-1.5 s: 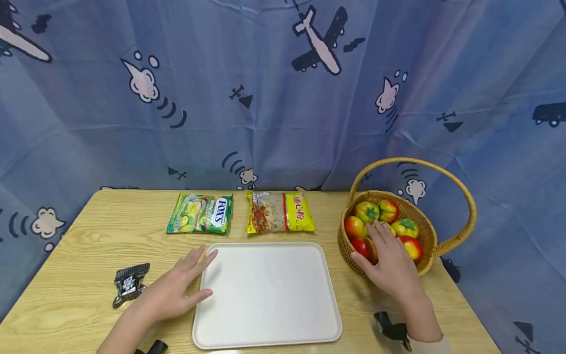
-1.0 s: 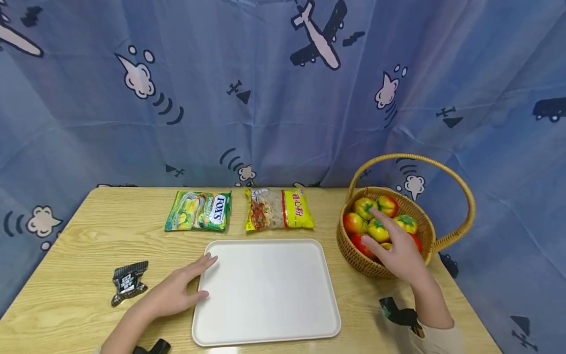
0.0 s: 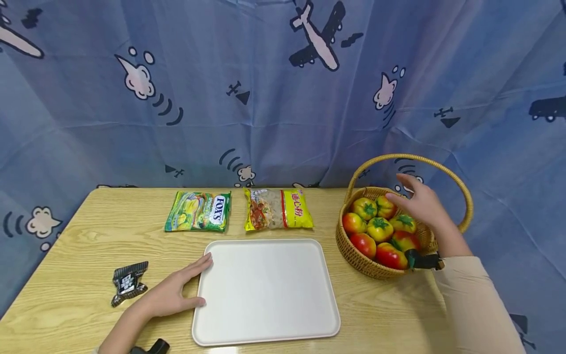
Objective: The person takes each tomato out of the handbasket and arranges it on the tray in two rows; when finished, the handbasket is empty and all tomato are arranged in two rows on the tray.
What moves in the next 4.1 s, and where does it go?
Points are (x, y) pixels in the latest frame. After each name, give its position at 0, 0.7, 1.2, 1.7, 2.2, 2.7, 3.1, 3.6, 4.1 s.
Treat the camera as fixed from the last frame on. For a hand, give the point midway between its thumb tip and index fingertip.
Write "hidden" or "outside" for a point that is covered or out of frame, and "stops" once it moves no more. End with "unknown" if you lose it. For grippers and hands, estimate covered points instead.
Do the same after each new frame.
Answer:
yellow-red tomato: (385, 206) (385, 206) (385, 207) (384, 206) (385, 206) (387, 199) (386, 194) (382, 201) (363, 203)
right hand: (400, 183) (390, 194) (388, 202) (389, 206) (390, 203) (394, 195) (393, 190) (388, 197) (370, 201)

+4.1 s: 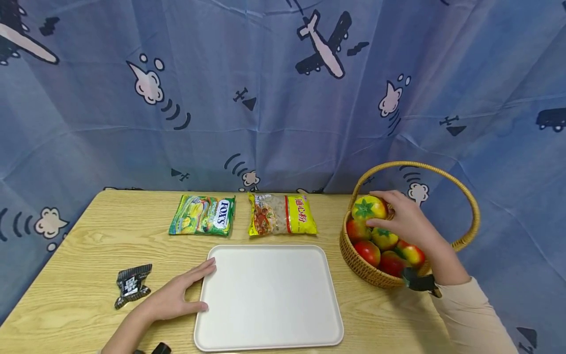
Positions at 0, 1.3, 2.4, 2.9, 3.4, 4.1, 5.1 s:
yellow-red tomato: (369, 210) (248, 235) (236, 251) stops
right hand: (376, 207) (258, 231) (246, 246) (248, 247) (251, 245) (295, 220) (379, 199)

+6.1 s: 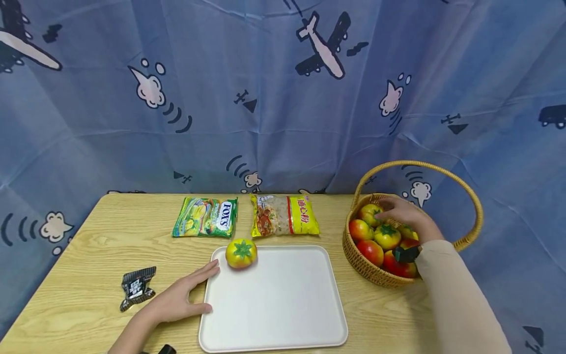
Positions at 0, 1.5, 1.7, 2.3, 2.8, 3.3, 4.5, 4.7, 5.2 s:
yellow-red tomato: (371, 214) (375, 210) (377, 206) (375, 209) (353, 220) (318, 226) (270, 252) stops
right hand: (385, 207) (380, 206) (383, 202) (383, 204) (362, 214) (328, 221) (277, 246) stops

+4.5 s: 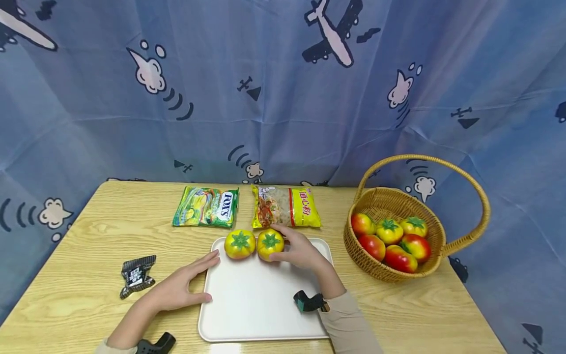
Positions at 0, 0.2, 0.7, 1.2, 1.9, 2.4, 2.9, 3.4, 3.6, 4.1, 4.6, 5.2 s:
right hand: (278, 239) (278, 239) (281, 237) (293, 229) (337, 214) (369, 209) (398, 203) (399, 210) (398, 214) (395, 223) stops

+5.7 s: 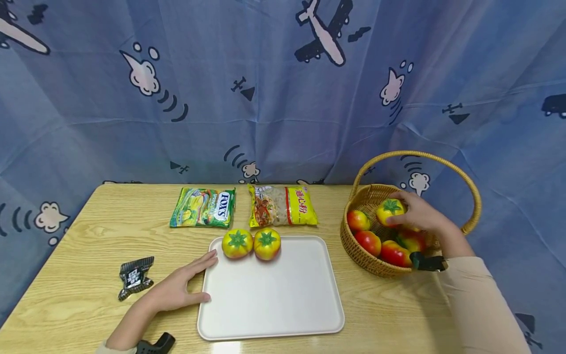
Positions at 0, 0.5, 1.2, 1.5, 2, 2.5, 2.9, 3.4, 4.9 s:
yellow-red tomato: (391, 212) (372, 208) (319, 219) (308, 227) (296, 238) (292, 242) stops
right hand: (395, 208) (378, 204) (328, 215) (317, 223) (304, 234) (301, 238) (300, 238) (302, 238) (372, 204)

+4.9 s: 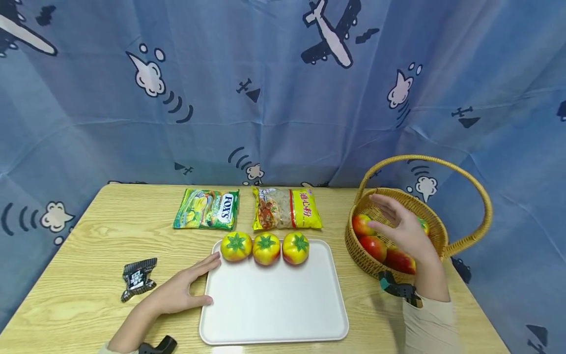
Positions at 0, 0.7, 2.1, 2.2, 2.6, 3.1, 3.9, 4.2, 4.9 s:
yellow-red tomato: (422, 226) (422, 226) (412, 229) (411, 229) (410, 227) (408, 220) (390, 210) (373, 211) (343, 223)
right hand: (378, 209) (416, 198) (418, 221) (417, 222) (416, 227) (414, 218) (393, 205) (379, 206) (351, 218)

